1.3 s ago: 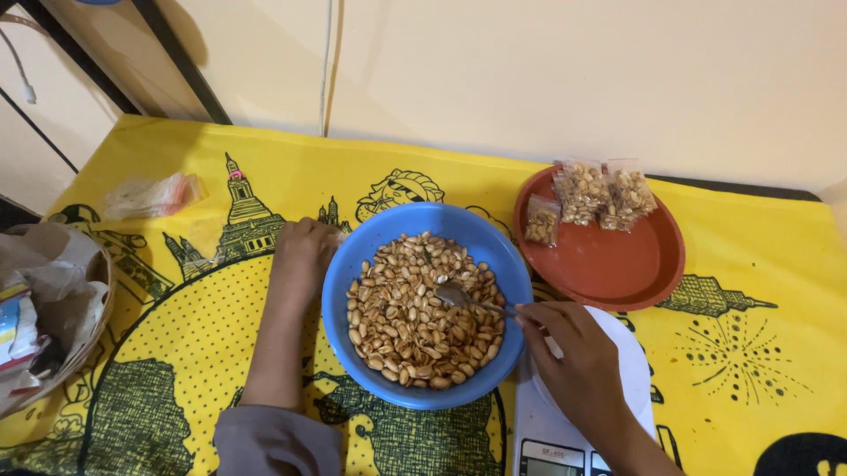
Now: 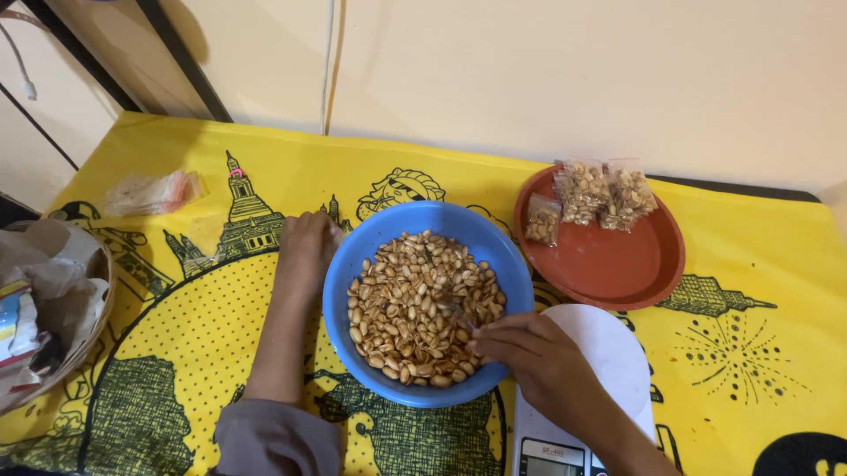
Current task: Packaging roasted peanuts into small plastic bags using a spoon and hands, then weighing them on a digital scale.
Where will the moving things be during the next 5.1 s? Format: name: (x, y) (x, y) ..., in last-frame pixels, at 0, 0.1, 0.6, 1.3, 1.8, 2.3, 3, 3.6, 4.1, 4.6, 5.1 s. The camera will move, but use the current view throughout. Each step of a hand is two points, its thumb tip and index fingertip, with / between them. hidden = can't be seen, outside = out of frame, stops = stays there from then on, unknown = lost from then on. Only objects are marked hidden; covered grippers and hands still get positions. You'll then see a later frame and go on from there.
metal spoon: (464, 320) (464, 321) (478, 331) (475, 321) (499, 330) (499, 330) (499, 330) (499, 330) (499, 330) (486, 328) (475, 327)
small clear plastic bag: hidden (331, 231) (328, 235) (439, 258) (534, 288) (542, 311) (501, 317) (509, 331) (502, 325) (508, 345) (388, 251)
left hand: (336, 232)/(337, 242) (327, 233)/(331, 240) (311, 222)/(312, 226) (415, 261)/(404, 242) (500, 341)/(500, 300) (505, 345)/(494, 303) (502, 359)/(493, 323) (505, 345)/(489, 302) (470, 316)/(460, 278) (521, 366)/(519, 317) (415, 260)/(400, 232)
right hand: (497, 357)/(477, 341) (500, 359)/(478, 346) (508, 358)/(491, 350) (506, 342)/(505, 321) (518, 336)/(519, 320) (515, 346)/(521, 336) (516, 350)/(524, 343) (536, 337)/(521, 333) (544, 335)/(536, 334) (524, 339)/(511, 332) (496, 363)/(496, 340)

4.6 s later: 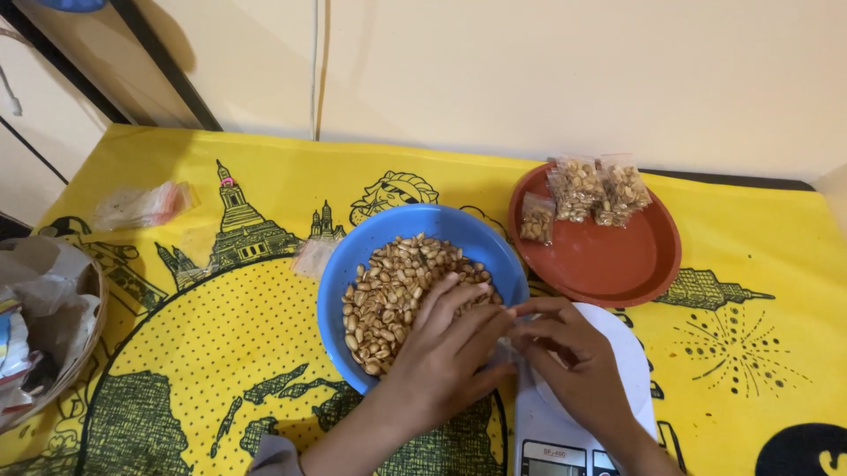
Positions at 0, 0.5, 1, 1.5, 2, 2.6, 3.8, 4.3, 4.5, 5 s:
metal spoon: (475, 333) (465, 332) (469, 316) (459, 342) (446, 339) (452, 349) (478, 329) (495, 327) (476, 346) (477, 345)
small clear plastic bag: (503, 346) (378, 256) (385, 258) (409, 277) (420, 285) (421, 288) (466, 325) (431, 292) (429, 296) (435, 299)
left hand: (516, 367)/(512, 319) (406, 264)/(389, 237) (413, 275)/(396, 239) (427, 285)/(424, 258) (440, 297)/(435, 265) (441, 299)/(435, 266) (474, 337)/(480, 304) (450, 305)/(443, 267) (452, 307)/(443, 266) (457, 310)/(449, 270)
right hand: (519, 340)/(506, 334) (492, 365)/(492, 342) (532, 338)/(514, 324) (519, 326)/(508, 317) (500, 355)/(484, 335) (508, 343)/(492, 345) (534, 355)/(512, 333) (556, 322)/(540, 316) (528, 340)/(510, 339) (529, 324)/(513, 332)

